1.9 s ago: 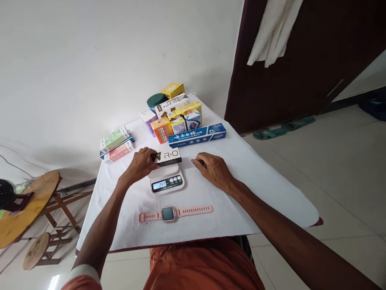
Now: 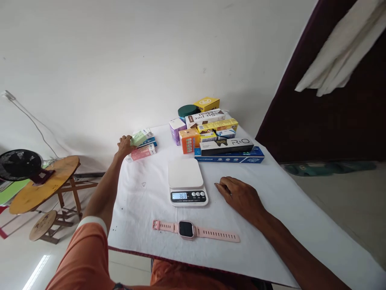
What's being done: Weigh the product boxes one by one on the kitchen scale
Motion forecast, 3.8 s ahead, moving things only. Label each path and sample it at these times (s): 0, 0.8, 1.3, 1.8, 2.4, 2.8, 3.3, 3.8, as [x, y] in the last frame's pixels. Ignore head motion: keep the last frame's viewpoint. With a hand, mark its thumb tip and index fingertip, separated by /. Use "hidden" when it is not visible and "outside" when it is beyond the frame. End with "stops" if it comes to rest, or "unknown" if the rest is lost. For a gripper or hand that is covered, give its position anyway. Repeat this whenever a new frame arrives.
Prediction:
green and white toothpaste box: [137, 139] [191, 169] [190, 169] [192, 169] [225, 130] [224, 135] stops
left hand: [137, 148]/[134, 140] [183, 179]/[186, 162] [177, 173]/[174, 156] [184, 176]/[182, 164] [220, 138]/[214, 126] [200, 147]/[199, 127] [142, 157]/[137, 151] [144, 164]/[139, 158]

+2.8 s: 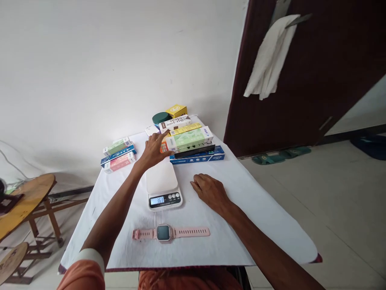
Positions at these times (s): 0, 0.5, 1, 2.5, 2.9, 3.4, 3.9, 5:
pink and white toothpaste box: [120, 163] [121, 163] [125, 166] [161, 174] [157, 135] [183, 126] [181, 129] [181, 129]
left hand: [172, 152]/[169, 135] [122, 167]/[117, 161] [124, 175]/[119, 169] [157, 182]/[155, 170] [157, 146]/[149, 136] [182, 131]/[175, 126] [137, 148]/[132, 141] [112, 147]/[107, 142]

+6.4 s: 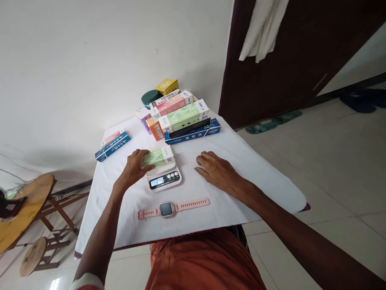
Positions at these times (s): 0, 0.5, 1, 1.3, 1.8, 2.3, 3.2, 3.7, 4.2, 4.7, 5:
green and white toothpaste box: [155, 157] [209, 141] [207, 141] [202, 144] stops
blue toothpaste box: [113, 147] [113, 147] [113, 147] [113, 147] [116, 146] [111, 168] [155, 161] [158, 158] [193, 132] [199, 133] [197, 133]
left hand: [152, 166]/[150, 155] [204, 149]/[203, 138] [203, 150]/[199, 138] [136, 147]/[130, 139] [116, 155]/[107, 152] [107, 181]/[101, 178] [140, 165]/[133, 148] [153, 168]/[151, 156] [188, 141]/[187, 129] [185, 139]/[181, 126] [134, 143]/[130, 135]
right hand: [198, 166]/[200, 168] [212, 172]/[212, 171] [212, 174]/[211, 170] [210, 178]/[208, 174] [176, 191]/[184, 198] [186, 172]/[195, 180] [187, 172]/[196, 180] [188, 170]/[194, 178] [186, 170]/[192, 176] [188, 170]/[193, 177] [188, 171]/[195, 179]

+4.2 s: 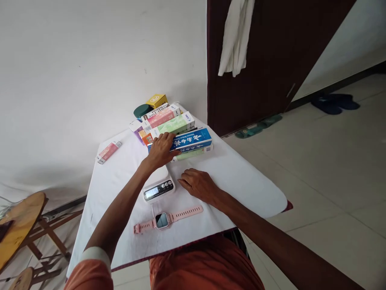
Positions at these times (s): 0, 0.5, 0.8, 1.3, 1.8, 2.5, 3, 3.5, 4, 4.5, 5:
pink and white toothpaste box: [109, 151] [109, 151] [109, 151] [109, 151] [110, 151] [113, 170] [147, 174] [143, 174] [148, 172] [161, 131] [184, 133]
left hand: [179, 150]/[177, 139] [175, 149]/[171, 137] [128, 155]/[124, 147] [116, 165]/[109, 157] [114, 157]/[107, 154] [112, 178]/[105, 173] [139, 184]/[140, 171] [136, 183]/[129, 156] [145, 180]/[144, 169] [160, 144]/[153, 132] [185, 137]/[177, 128]
right hand: [179, 178]/[185, 184] [180, 179]/[186, 185] [180, 180]/[188, 187] [181, 182]/[176, 179] [181, 179]/[175, 176] [181, 177]/[178, 178] stops

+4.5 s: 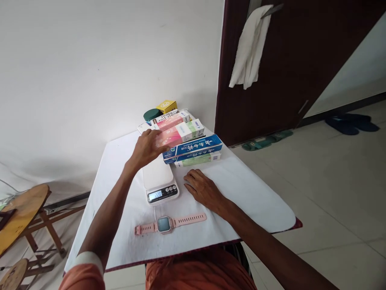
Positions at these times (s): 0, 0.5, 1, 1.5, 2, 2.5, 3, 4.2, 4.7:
green and white toothpaste box: [192, 129] [192, 129] [192, 129] [192, 129] [181, 130] [165, 125] [151, 181] [132, 178] [116, 161]
pink and white toothpaste box: [171, 135] [193, 139] [190, 141] stops
left hand: [169, 148]/[163, 135] [193, 143]/[186, 134] [164, 138]/[164, 130] [163, 130]/[163, 125] [161, 145]/[165, 133] [152, 145]/[147, 134] [134, 193]/[133, 180] [127, 187]/[127, 176] [114, 168]/[112, 161]

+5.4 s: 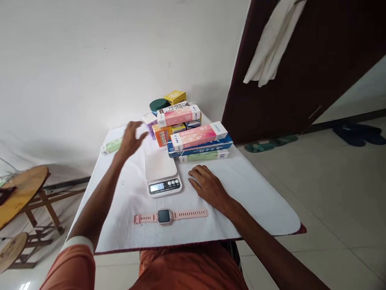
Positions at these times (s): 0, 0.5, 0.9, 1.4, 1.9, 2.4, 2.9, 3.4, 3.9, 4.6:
blue toothpaste box: [200, 147] [200, 147] [200, 147] [200, 147] [200, 147] [200, 147] [200, 147] [200, 147] [200, 147] [203, 131]
pink and white toothpaste box: [198, 135] [204, 136] [164, 162] [157, 170] [157, 170] [122, 157] [116, 152] [118, 141] [121, 139] [121, 139]
left hand: [147, 135]/[144, 125] [194, 143]/[190, 134] [157, 173]/[156, 157] [150, 179]/[151, 163] [155, 177]/[154, 160] [120, 166]/[119, 157] [115, 158]/[110, 148] [119, 147]/[119, 140] [157, 136]/[155, 127] [186, 145]/[184, 132]

